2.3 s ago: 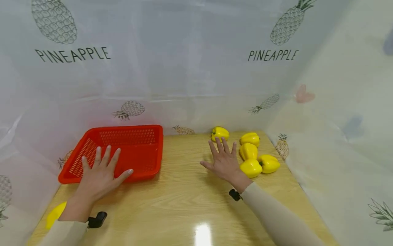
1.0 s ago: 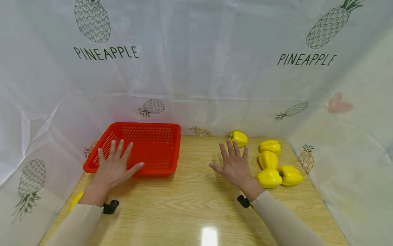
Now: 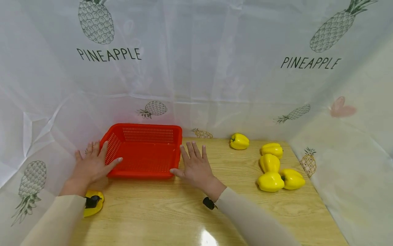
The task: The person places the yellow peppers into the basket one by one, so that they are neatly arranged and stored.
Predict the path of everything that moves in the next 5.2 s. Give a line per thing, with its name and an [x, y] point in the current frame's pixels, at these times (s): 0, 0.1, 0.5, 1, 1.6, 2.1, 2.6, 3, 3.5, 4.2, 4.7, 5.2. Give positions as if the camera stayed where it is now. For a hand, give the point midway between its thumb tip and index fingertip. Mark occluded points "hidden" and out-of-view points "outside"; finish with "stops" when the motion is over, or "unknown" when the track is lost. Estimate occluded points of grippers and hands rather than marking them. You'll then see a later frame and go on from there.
red plastic basket: [141, 151] [141, 151] [141, 151] [150, 152] [174, 156] [191, 163] [197, 168] stops
left hand: [111, 151] [108, 152] [106, 153] [117, 159] [143, 167] [162, 176] [163, 180] [160, 180] stops
right hand: [176, 159] [171, 160] [164, 163] [178, 163] [206, 166] [227, 175] unknown

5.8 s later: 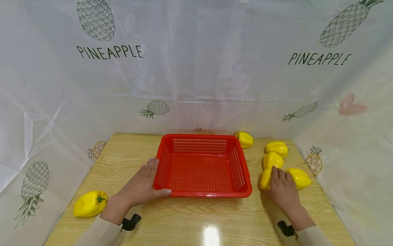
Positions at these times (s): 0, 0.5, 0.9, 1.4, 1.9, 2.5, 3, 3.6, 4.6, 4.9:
yellow bell pepper: [270, 179] [265, 179] [261, 177] [260, 173] [258, 165] [252, 154] [225, 143] [195, 148] [181, 155] [180, 156]
right hand: [272, 181] [267, 182] [263, 179] [263, 174] [261, 166] [256, 155] [226, 145] [194, 148] [179, 156] [179, 157]

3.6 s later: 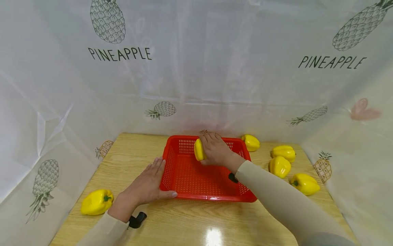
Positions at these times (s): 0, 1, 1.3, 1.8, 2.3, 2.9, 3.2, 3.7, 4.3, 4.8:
yellow bell pepper: [201, 150] [186, 156] stops
right hand: [201, 150] [185, 158] [185, 159] [183, 159] [183, 159] [184, 158] [188, 156] [200, 153] [220, 150] [254, 149]

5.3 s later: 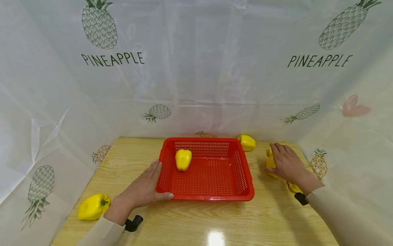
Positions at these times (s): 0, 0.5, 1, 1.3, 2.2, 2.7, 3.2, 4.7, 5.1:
yellow bell pepper: [273, 165] [274, 165] [273, 165] [268, 164] [266, 164] [265, 160] [262, 154] [210, 145] [202, 155]
right hand: [272, 158] [276, 165] [275, 166] [272, 166] [269, 166] [269, 162] [266, 155] [210, 146] [202, 157]

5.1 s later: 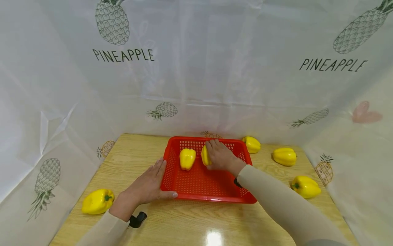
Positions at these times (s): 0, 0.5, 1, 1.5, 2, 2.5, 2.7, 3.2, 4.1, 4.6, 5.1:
right hand: [207, 157] [205, 161] [205, 161] [205, 161] [205, 162] [206, 159] [207, 158] [219, 155] [298, 168] [312, 190] [310, 190]

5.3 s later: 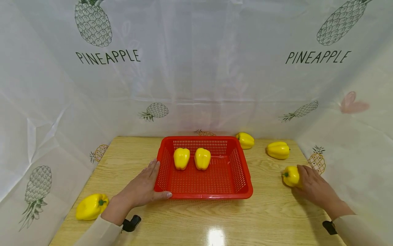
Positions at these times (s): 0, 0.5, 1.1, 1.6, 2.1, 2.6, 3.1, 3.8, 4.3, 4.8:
yellow bell pepper: [293, 176] [278, 174] [275, 176] [274, 175] [267, 166] [256, 152] [233, 143] [222, 156] [221, 159] [221, 159]
right hand: [297, 179] [286, 179] [279, 178] [277, 179] [272, 168] [261, 153] [236, 144] [222, 157] [222, 161] [222, 161]

